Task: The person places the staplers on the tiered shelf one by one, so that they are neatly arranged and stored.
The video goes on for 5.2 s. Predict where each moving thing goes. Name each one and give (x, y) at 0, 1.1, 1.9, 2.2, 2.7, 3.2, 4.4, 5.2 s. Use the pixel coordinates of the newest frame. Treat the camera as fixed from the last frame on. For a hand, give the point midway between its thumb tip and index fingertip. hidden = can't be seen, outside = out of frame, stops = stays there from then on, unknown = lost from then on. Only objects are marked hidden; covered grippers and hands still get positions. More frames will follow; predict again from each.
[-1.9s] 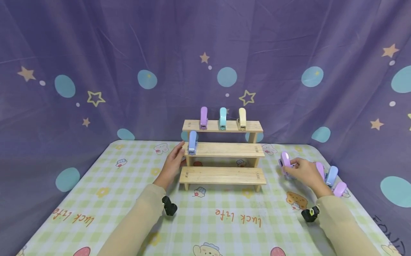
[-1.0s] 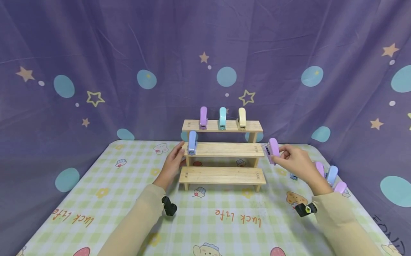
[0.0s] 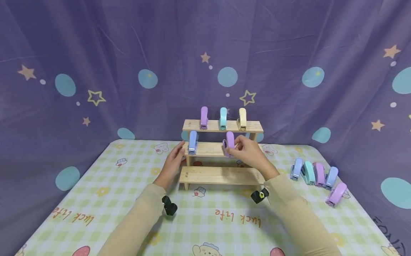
purple mini stapler: (229, 144) (212, 143) stops
right hand: (226, 148) (208, 147) (211, 144) (221, 146) (247, 149) (279, 154) (294, 167) (290, 175)

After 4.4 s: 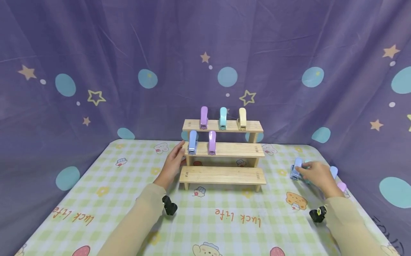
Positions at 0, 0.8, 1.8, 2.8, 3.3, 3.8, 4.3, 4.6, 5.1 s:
blue mini stapler: (296, 169) (295, 168) (287, 152) (248, 144) (235, 143) (232, 143) stops
right hand: (293, 167) (290, 175) (283, 156) (245, 149) (231, 147) (227, 147) (227, 146) (227, 145) (242, 145)

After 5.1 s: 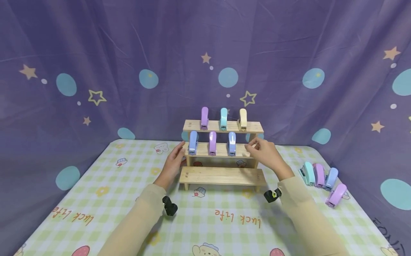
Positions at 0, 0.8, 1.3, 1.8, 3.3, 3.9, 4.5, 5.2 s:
purple mini stapler: (336, 195) (336, 195) (336, 195) (336, 196) hidden (309, 163) (266, 149) (252, 145)
right hand: (242, 146) (295, 160) (330, 179) (337, 188) unknown

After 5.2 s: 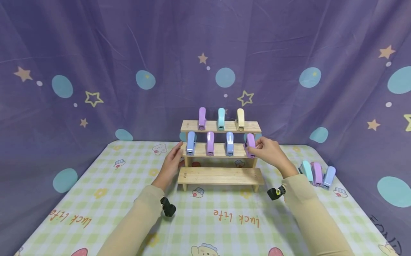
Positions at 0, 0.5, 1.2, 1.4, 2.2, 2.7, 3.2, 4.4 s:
right hand: (246, 148) (245, 147) (248, 146) (254, 146) (294, 159) (306, 166) (305, 171) (297, 177)

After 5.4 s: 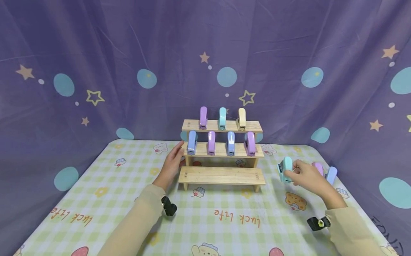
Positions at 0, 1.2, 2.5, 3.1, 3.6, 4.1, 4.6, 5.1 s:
mint green mini stapler: (286, 169) (220, 172) (200, 169) stops
right hand: (283, 172) (218, 175) (196, 172) (202, 171) (226, 171) (257, 167) (297, 166) (316, 169)

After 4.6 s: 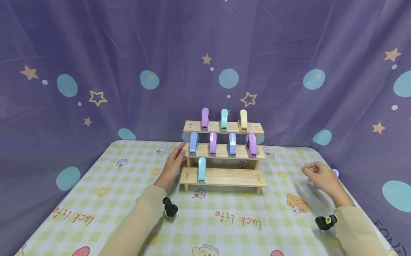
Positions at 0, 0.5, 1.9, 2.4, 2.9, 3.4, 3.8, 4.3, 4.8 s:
purple mini stapler: (319, 176) (319, 176) (317, 177) (314, 176) (302, 174) (278, 174) (255, 174) (232, 172) (223, 171)
right hand: (298, 168) (318, 171) (314, 182) (312, 177) (298, 175) (274, 176) (251, 176) (228, 175) (218, 173)

